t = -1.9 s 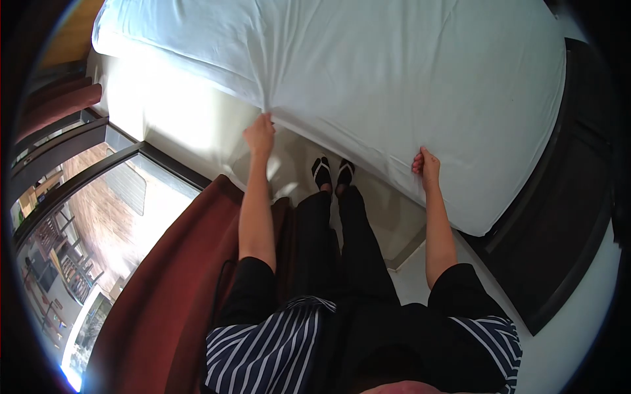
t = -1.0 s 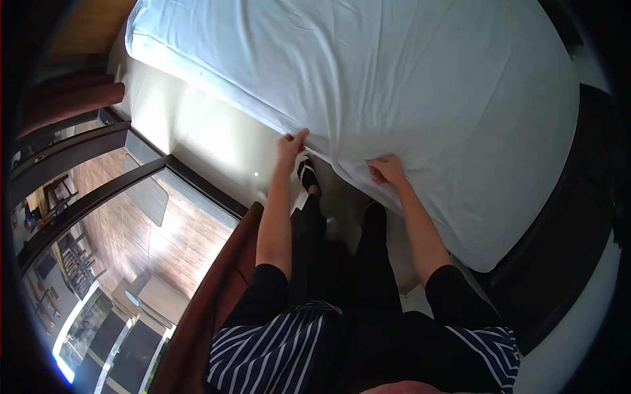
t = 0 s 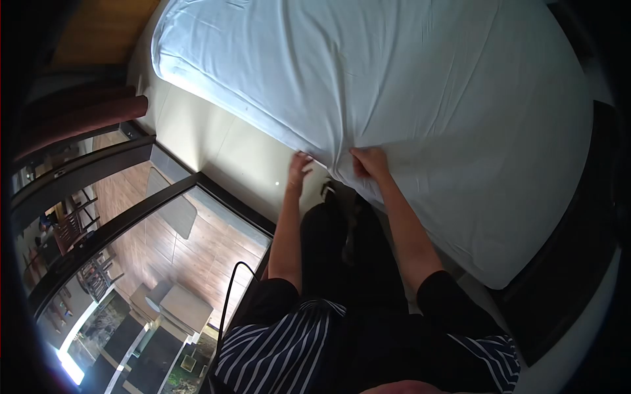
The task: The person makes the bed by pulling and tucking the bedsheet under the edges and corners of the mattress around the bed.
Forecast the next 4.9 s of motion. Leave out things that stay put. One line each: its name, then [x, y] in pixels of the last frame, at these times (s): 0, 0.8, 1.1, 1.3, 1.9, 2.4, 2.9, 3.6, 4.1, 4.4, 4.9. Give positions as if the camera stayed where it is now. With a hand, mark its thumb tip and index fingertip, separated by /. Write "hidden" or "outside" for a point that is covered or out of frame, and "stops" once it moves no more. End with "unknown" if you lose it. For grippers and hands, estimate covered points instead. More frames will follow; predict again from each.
white bedsheet: [399, 84] [346, 43] [329, 34] [335, 42] [327, 8] outside outside outside outside outside outside
left hand: [310, 155]/[312, 155] [276, 140]/[278, 146] [239, 101]/[241, 109] [241, 103]/[241, 117] [223, 111]/[222, 116] [157, 53]/[150, 48] [166, 44]/[161, 40] [168, 29]/[167, 32] [178, 28]/[177, 30] [172, 24]/[176, 27] [168, 13]/[178, 23]
right hand: [350, 149]/[355, 164] [303, 118]/[306, 136] [305, 115]/[310, 131] [304, 115]/[310, 130] [296, 112]/[306, 116] [214, 83]/[232, 68] [200, 83]/[222, 64] [178, 61]/[199, 52] [154, 70]/[170, 63] [139, 61]/[148, 63] [163, 61]/[170, 59]

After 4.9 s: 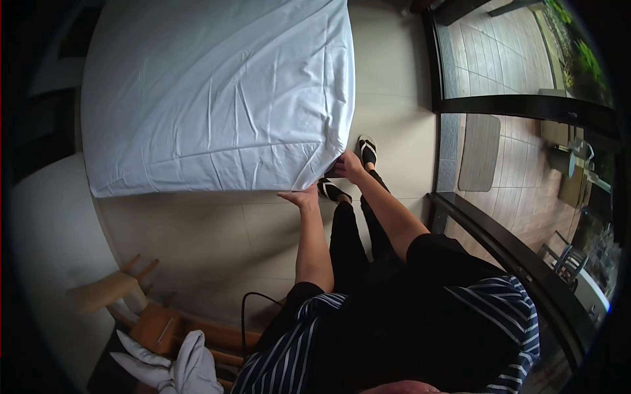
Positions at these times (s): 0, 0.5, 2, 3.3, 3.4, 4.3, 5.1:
white bedsheet: [212, 79] [214, 71] [225, 105] [231, 92] [232, 81] [233, 23] [169, 91]
left hand: [276, 191]/[286, 172] [306, 177]/[310, 172] [318, 163]/[320, 163] [305, 171]/[306, 168] [282, 186]/[287, 185] [258, 182]/[264, 189] [262, 260]/[265, 258]
right hand: [340, 148]/[335, 149] [341, 140]/[337, 139] [332, 139]/[330, 140] [350, 106]/[347, 113] [349, 96]/[349, 100] [327, 113]/[350, 90] [285, 170]/[285, 130]

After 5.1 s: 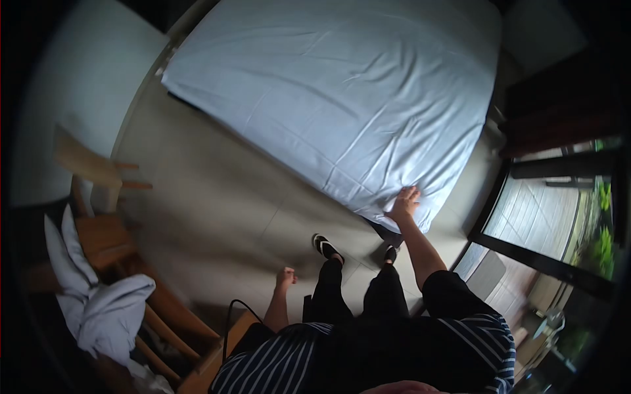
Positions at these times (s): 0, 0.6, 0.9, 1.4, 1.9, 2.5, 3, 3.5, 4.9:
white bedsheet: [350, 79] [337, 77] [321, 63] [294, 58] [287, 58] [282, 58] [254, 54] [257, 56] [217, 43]
left hand: [292, 269]/[295, 269] [276, 180]/[281, 170] [253, 140]/[259, 131] [252, 136]/[253, 135] [248, 134]/[249, 133] [242, 142]/[241, 143] [195, 99]/[197, 93] [195, 101]/[196, 102] [165, 90]/[165, 90]
right hand: [386, 214]/[407, 187] [386, 216]/[405, 187] [368, 191]/[384, 183] [285, 151]/[288, 149] [273, 165]/[273, 167] [245, 143]/[249, 148] [215, 108]/[221, 101] [215, 109]/[218, 112] [169, 92]/[170, 93]

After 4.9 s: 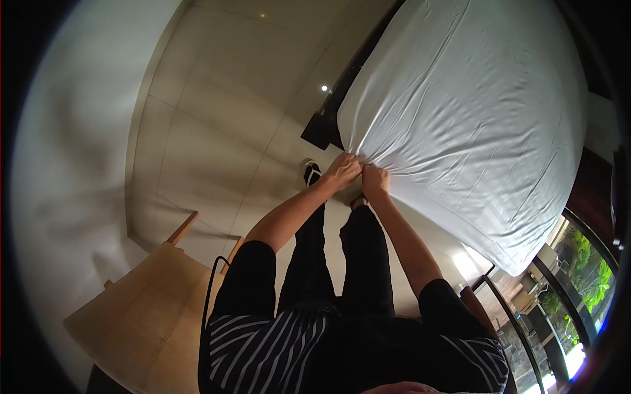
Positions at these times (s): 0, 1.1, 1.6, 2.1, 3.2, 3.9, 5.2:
white bedsheet: [473, 108] [466, 115] [461, 119] [455, 130] [485, 97] stops
left hand: [357, 169]/[356, 168] [341, 120]/[345, 119] [339, 121]/[337, 116] [346, 168]/[349, 154] [299, 207]/[303, 195] [188, 214]/[187, 208] outside
right hand: [367, 173]/[367, 174] [393, 159]/[387, 148] [383, 151]/[379, 144] [362, 172]/[370, 172] [383, 233]/[382, 220] unknown

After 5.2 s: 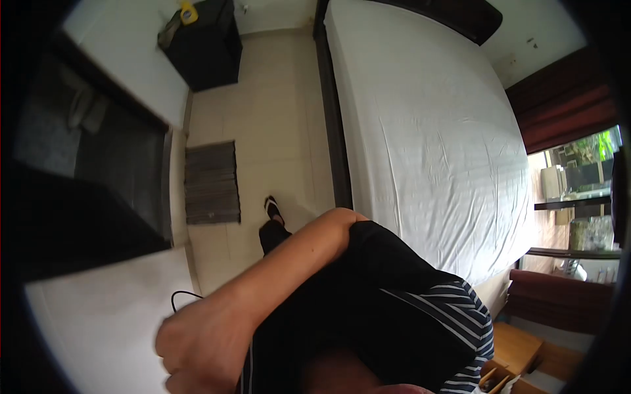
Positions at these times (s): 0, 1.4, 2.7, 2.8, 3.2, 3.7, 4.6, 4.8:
white bedsheet: [429, 133] [429, 133] [412, 34] [414, 35] [416, 33] [409, 26] [403, 24] [404, 25]
left hand: [272, 293]/[269, 290] [300, 30]/[303, 30] [369, 10]/[372, 6] [370, 10]/[372, 6] [369, 10]/[370, 6] [365, 13]/[367, 9] [365, 12]/[363, 11] [365, 13]/[362, 12]
right hand: [197, 391]/outside [343, 58]/[353, 59] [360, 21]/[374, 25] [360, 21]/[375, 25] [364, 19]/[378, 22] [376, 11]/[385, 12] [384, 14]/[387, 15] [382, 13]/[386, 15]

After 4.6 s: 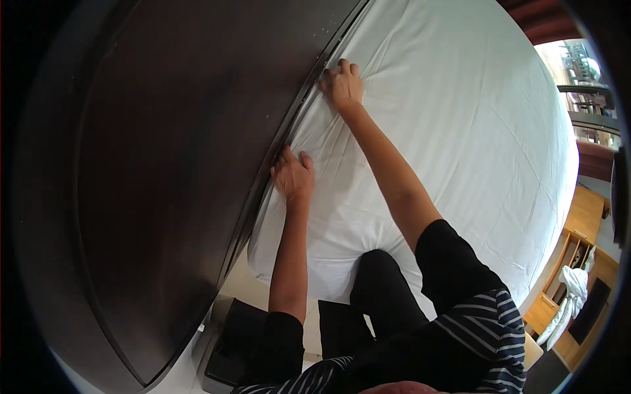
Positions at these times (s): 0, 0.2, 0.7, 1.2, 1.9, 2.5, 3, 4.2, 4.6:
white bedsheet: [444, 133] [447, 135] [452, 134] [449, 137] [438, 168] [435, 174] [455, 192] [506, 231] [520, 258]
left hand: [301, 154]/[287, 149] [301, 153]/[289, 152] [305, 152]/[289, 145] [316, 137]/[294, 131] [246, 257]/[246, 251] [246, 259]/[246, 252] [248, 258]/[253, 247] [280, 255]/[257, 244] [309, 312]/[298, 297]
right hand: [323, 81]/[329, 73] [319, 86]/[327, 76] [314, 89]/[323, 75] [316, 86]/[322, 76] [299, 151]/[308, 116] [289, 151]/[295, 126] [259, 226]/[268, 204] [348, 282]/[350, 253] [399, 321]/[398, 309]

